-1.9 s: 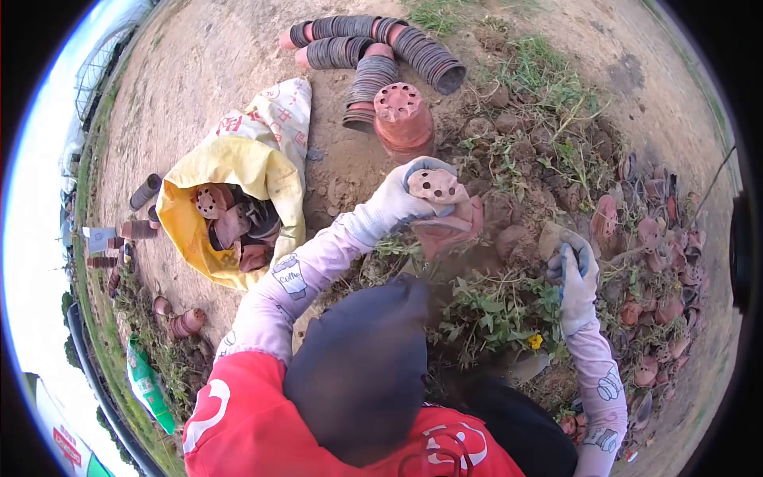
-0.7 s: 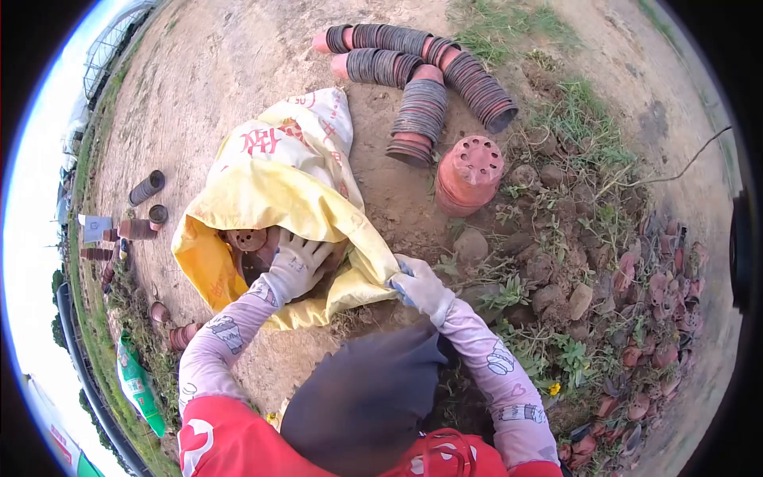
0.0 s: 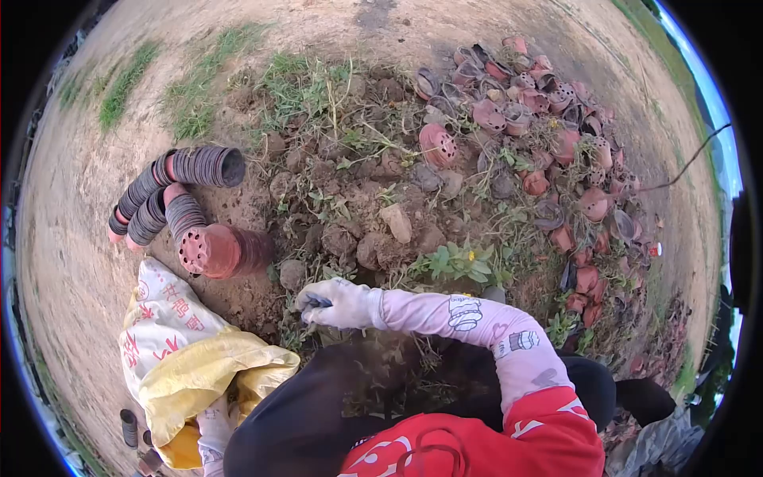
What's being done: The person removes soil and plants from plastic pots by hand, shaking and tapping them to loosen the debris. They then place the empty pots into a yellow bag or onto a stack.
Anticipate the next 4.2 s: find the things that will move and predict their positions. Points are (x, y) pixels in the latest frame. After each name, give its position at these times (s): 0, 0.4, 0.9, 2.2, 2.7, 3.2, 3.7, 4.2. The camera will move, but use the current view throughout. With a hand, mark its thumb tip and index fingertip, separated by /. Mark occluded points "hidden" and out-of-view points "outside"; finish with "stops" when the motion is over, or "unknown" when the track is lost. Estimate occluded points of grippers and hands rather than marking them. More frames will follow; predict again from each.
crumpled red pot with grey inside: (438, 145) (437, 140) (467, 180) (353, 275) (378, 271) (394, 260) (414, 257) (414, 257)
red plastic pot: hidden hidden hidden (488, 160) (468, 167) (407, 207) (424, 218) (433, 171)
left hand: (236, 414)/(223, 397) (249, 375)/(238, 354) (369, 255)/(371, 212) (344, 246)/(361, 227) (391, 243)/(404, 204) (406, 227)/(401, 185) (404, 241)/(399, 187) (429, 215)/(395, 160)
right hand: (309, 315)/(304, 303) (443, 151)/(462, 134) (474, 172)/(478, 169) (482, 162)/(495, 160) (476, 181)/(472, 171) (442, 239)/(425, 213) (435, 197)/(431, 198) (454, 183)/(452, 164)

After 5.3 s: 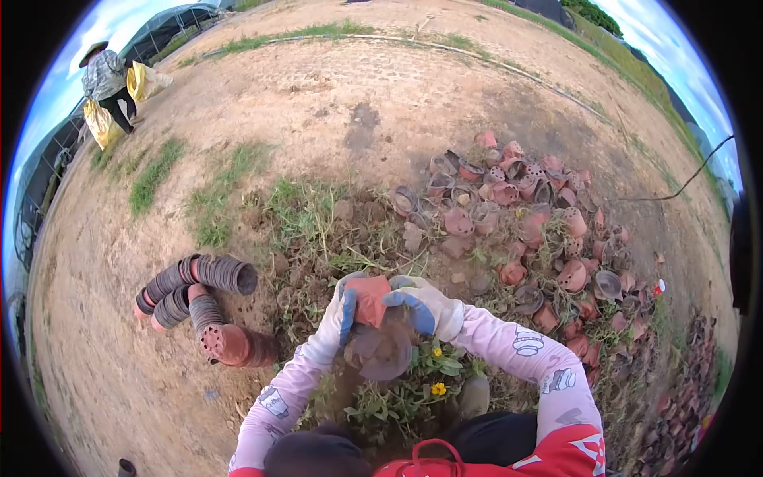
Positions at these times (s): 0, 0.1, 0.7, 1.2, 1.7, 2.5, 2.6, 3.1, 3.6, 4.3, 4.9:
red plastic pot: (368, 299) (364, 299) (363, 307) (368, 306) (373, 303) (359, 304) (349, 294) (336, 290) (348, 296) (207, 337) (220, 341)
dark brown soil clump: hidden hidden hidden hidden (393, 305) (381, 309) (389, 307) (366, 345) stops
left hand: (352, 292)/(361, 276) (348, 291)/(359, 277) (345, 296)/(359, 290) (349, 297)/(367, 295) (346, 297)/(353, 292) (346, 293)/(352, 289) (328, 285)/(340, 280) (335, 293)/(323, 274) (362, 320)/(321, 273) (221, 349)/(184, 322) (244, 358)/(205, 339)
right hand: (388, 296)/(383, 292) (386, 303)/(379, 295) (378, 326)/(367, 296) (384, 322)/(380, 295) (386, 317)/(381, 294) (397, 321)/(381, 293) (410, 317)/(395, 292) (436, 323)/(434, 305) (370, 297)/(359, 296) (240, 358)/(216, 302) (232, 364)/(225, 318)

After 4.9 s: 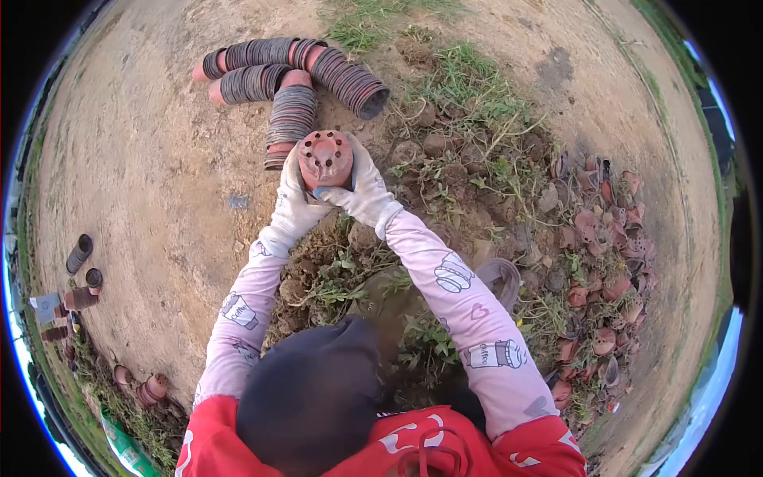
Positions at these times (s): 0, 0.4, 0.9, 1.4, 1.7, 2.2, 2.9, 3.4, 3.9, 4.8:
crumpled red pot with grey inside: (498, 284) (498, 284) (477, 275) (459, 259) (488, 261) (487, 290) (482, 284) (471, 278) (459, 283) (453, 272)
red plastic pot: (591, 331) (591, 331) (591, 331) (580, 331) (576, 331) (582, 293) (545, 281) (534, 261) (521, 264) (531, 259)
left hand: (339, 197)/(301, 144) (336, 227)/(298, 189) (491, 310)/(504, 243) (493, 225)/(491, 228) (528, 236)/(509, 247) (527, 291)/(532, 258) (512, 291)/(548, 250) (520, 251)/(515, 226) (513, 270)/(503, 238) (491, 244)/(481, 252)
right hand: (319, 196)/(348, 135) (487, 225)/(494, 185) (494, 287)/(490, 285) (573, 325)/(579, 318) (567, 334)/(570, 331) (585, 291)/(579, 287) (555, 264)/(535, 248) (534, 265)/(525, 243) (530, 265)/(516, 247) (549, 260)/(535, 247)

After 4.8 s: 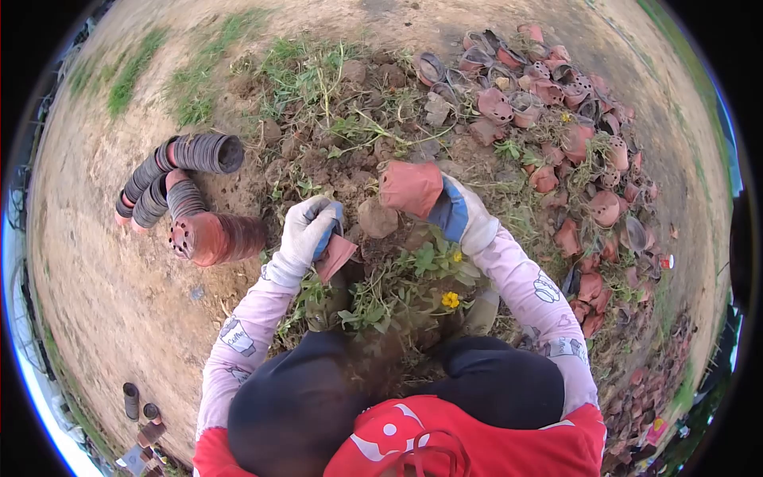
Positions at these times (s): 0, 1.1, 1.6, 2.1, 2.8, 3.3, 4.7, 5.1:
crumpled red pot with grey inside: (335, 255) (285, 263) (184, 319) (185, 297) (214, 284) (226, 298) (344, 249) (361, 289)
red plastic pot: (411, 188) (310, 187) (155, 249) (169, 243) (193, 231) (197, 236) stops
dark brown soil clump: hidden (399, 189) (313, 266) hidden hidden hidden hidden hidden
flattened red plastic pot: (429, 68) (429, 68) (429, 68) (429, 68) (429, 68) (429, 68) (424, 173) (411, 266)
left hand: (339, 210)/(339, 222) (281, 201)/(284, 209) (160, 270)/(164, 282) (182, 270)/(150, 241) (215, 258)/(178, 233) (220, 273)/(179, 252) (364, 212)/(362, 151) (393, 265)/(390, 252)
right hand: (438, 174)/(417, 171) (432, 174)/(417, 181) (286, 236)/(269, 167) (192, 266)/(169, 206) (204, 261)/(194, 206) (239, 223)/(233, 169) (447, 167)/(440, 157) (414, 243)/(414, 234)

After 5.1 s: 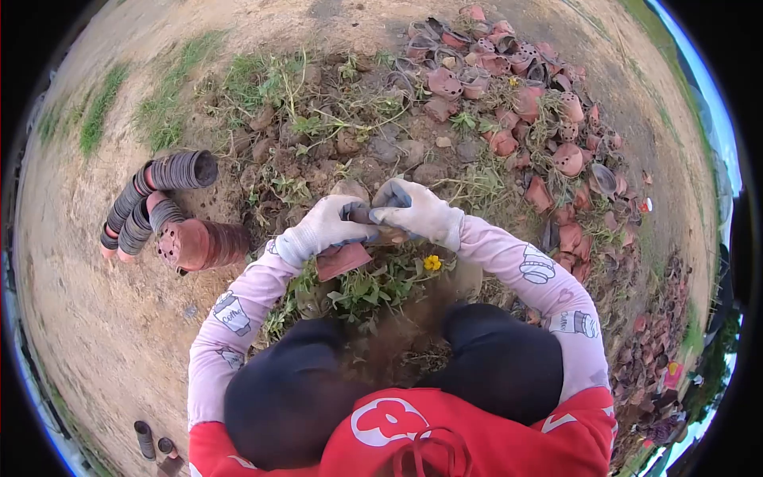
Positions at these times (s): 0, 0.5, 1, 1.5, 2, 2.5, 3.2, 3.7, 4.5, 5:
crumpled red pot with grey inside: (343, 260) (335, 234) (343, 240) (326, 206) (335, 227) (374, 225) (412, 222) (386, 221) (423, 230) (387, 219)
flattened red plastic pot: (386, 231) (375, 217) (389, 202) (369, 195) (380, 197) (384, 197) (404, 186) (387, 194) (430, 220) (394, 213)
crushed black plastic pot: hidden hidden (550, 235) (550, 235) (550, 235) (550, 235) (550, 235) (550, 235) (457, 199) (412, 177)
crushed black plastic pot: hidden hidden hidden hidden hidden hidden hidden hidden (557, 302) (538, 296)
left hand: (369, 231)/(364, 221) (348, 192)/(346, 193) (344, 200)/(349, 200) (321, 177)/(322, 186) (337, 174)/(335, 170) (381, 161)/(382, 173) (419, 186)/(412, 165) (393, 188)/(393, 173) (440, 203)/(451, 186) (402, 185)/(408, 169)
right hand: (385, 207)/(384, 201) (395, 222)/(384, 200) (406, 180)/(406, 179) (390, 200)/(398, 192) (395, 194)/(396, 184) (388, 218)/(399, 193) (430, 209)/(431, 172) (534, 231)/(543, 218) (490, 225)/(482, 210) (517, 295)/(520, 291)

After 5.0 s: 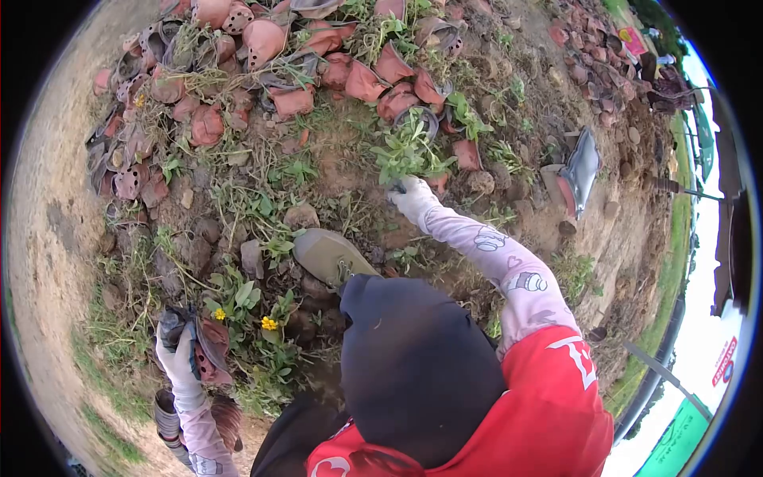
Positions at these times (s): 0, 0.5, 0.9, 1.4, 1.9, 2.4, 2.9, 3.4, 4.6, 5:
crumpled red pot with grey inside: (211, 354) (222, 341) (197, 367) (205, 383) (196, 367) (198, 365) (203, 379) (218, 377) (259, 469) (259, 475)
flattened red plastic pot: (212, 335) (229, 316) (200, 349) (205, 363) (203, 361) (202, 359) (201, 357) (231, 376) (258, 462) (248, 468)
crushed black plastic pot: (175, 327) (219, 288) (164, 341) (176, 352) (214, 297) (197, 312) (182, 324) hidden (232, 458) (245, 469)
crushed black plastic pot: (397, 186) (159, 290) (135, 346) (135, 365) (116, 376) (116, 383) (116, 388) hidden hidden outside
red plastic pot: (263, 42) (263, 42) (263, 42) (210, 169) (173, 244) (168, 320) (162, 267) (183, 321) (206, 455) (207, 468)
left hand: (185, 328)/(175, 310) (215, 307)/(205, 286) (172, 345)/(161, 325) (180, 357)/(172, 342) (188, 339)/(151, 309) (187, 337)/(152, 317) (172, 350)/(161, 329) (183, 350)/(187, 339) (241, 470)/(232, 465) outside/(232, 476)
right hand: (390, 194)/(390, 184) (207, 263)/(194, 257) (243, 90)/(254, 65) (209, 182)/(206, 165) (186, 257)/(169, 242) (186, 356)/(161, 328) (170, 292)/(159, 273) (167, 332)/(162, 330) outside (220, 471)/(184, 467)

